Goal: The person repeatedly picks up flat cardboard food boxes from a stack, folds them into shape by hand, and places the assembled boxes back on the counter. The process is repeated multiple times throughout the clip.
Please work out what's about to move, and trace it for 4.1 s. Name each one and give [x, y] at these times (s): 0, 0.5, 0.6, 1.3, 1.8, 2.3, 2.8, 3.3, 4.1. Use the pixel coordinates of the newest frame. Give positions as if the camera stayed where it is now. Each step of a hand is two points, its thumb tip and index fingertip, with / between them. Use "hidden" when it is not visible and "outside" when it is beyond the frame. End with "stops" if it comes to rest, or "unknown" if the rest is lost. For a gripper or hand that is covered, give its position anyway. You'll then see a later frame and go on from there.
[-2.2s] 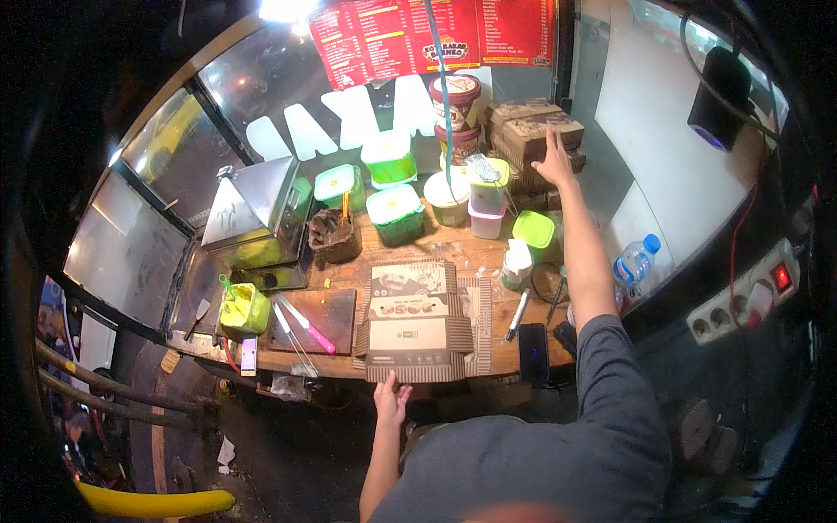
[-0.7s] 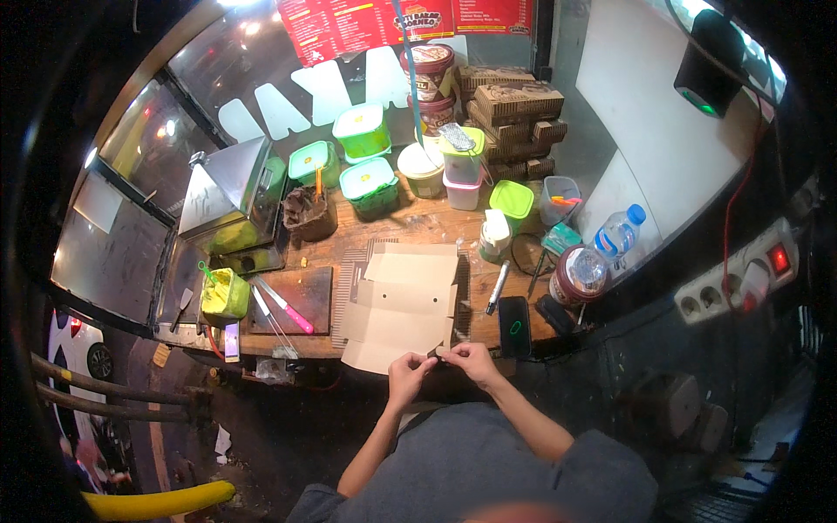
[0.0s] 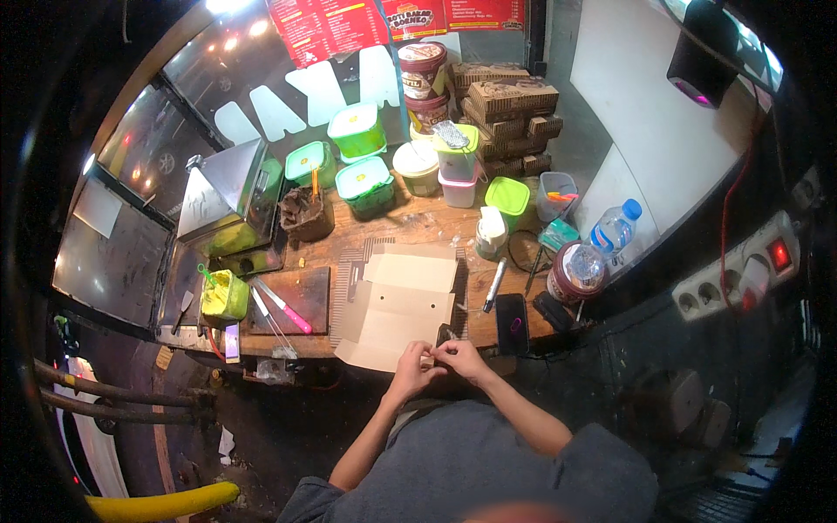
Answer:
brown printed cardboard food box: [399, 311] [386, 322] [375, 338] [364, 349] [362, 350] [391, 353] [381, 378] [381, 376] [423, 358]
left hand: [442, 365]/[432, 350] [424, 324]/[404, 310] [406, 311]/[390, 301] [410, 374]/[405, 364] [420, 375]/[411, 359] [409, 375]/[387, 349] [387, 382]/[383, 379] [397, 386]/[393, 381] [366, 396]/[373, 393]
right hand: [432, 353]/[435, 358] [430, 354]/[432, 349] [426, 364]/[427, 359] [422, 362]/[424, 355] [414, 378]/[421, 364] [420, 362]/[418, 349] [408, 371]/[410, 365] [411, 383]/[412, 375] [472, 293]/[477, 278]

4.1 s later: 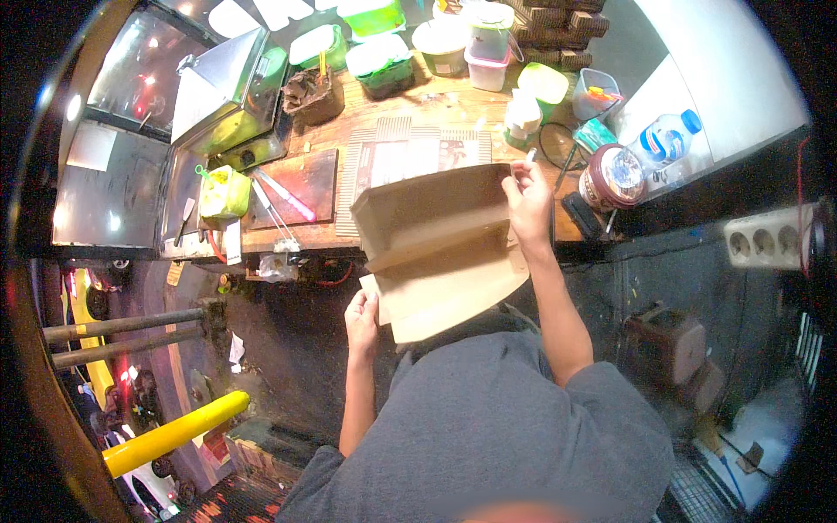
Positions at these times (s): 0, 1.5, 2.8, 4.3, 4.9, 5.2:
brown printed cardboard food box: [438, 248] [433, 219] [448, 223] [449, 238] [431, 257] [435, 241]
left hand: [371, 291]/[380, 287] [397, 290]/[388, 272] [384, 265]/[380, 263] [396, 275]/[395, 266] [372, 276]/[375, 264] [375, 279]/[382, 270]
right hand: [499, 179]/[506, 163] [403, 302]/[410, 297] [395, 254]/[398, 244] [415, 269]/[412, 259] [411, 268]/[411, 259] [406, 275]/[406, 266]

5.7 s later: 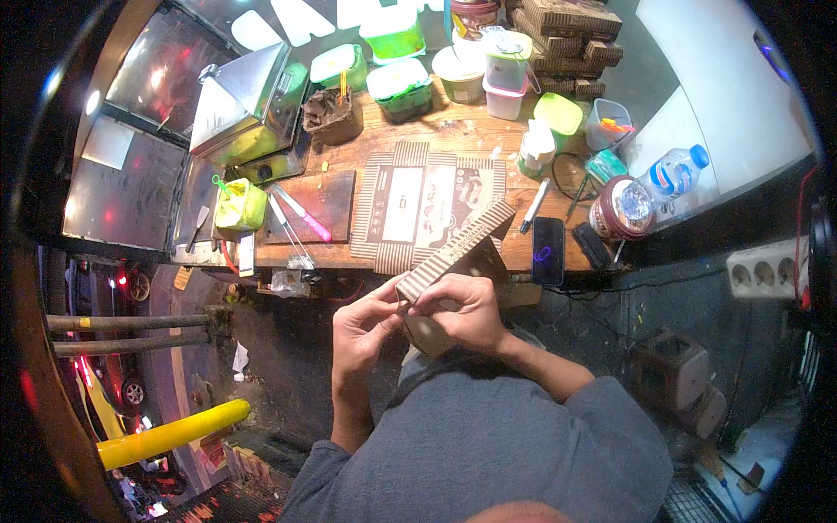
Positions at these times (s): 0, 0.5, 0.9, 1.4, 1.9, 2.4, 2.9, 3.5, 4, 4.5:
brown printed cardboard food box: [452, 268] [416, 309] [429, 294] [457, 335] [461, 339] [461, 345] [489, 278] outside [432, 13] [432, 13]
left hand: [403, 317]/[404, 308] [349, 283]/[338, 265] [359, 264]/[366, 244] [393, 339]/[401, 312] [422, 348]/[414, 315] [419, 358]/[413, 329] [428, 358]/[398, 286] [382, 362]/[364, 314] outside/[278, 522] [218, 506]/[206, 469]
right hand: [424, 311]/[416, 303] [452, 319]/[434, 287] [493, 238]/[480, 226] [535, 310]/[508, 291] [534, 330]/[513, 295] [534, 345]/[515, 307] [537, 304]/[550, 243] [600, 9]/outside [549, 150]/[558, 129] [507, 240]/[519, 214]

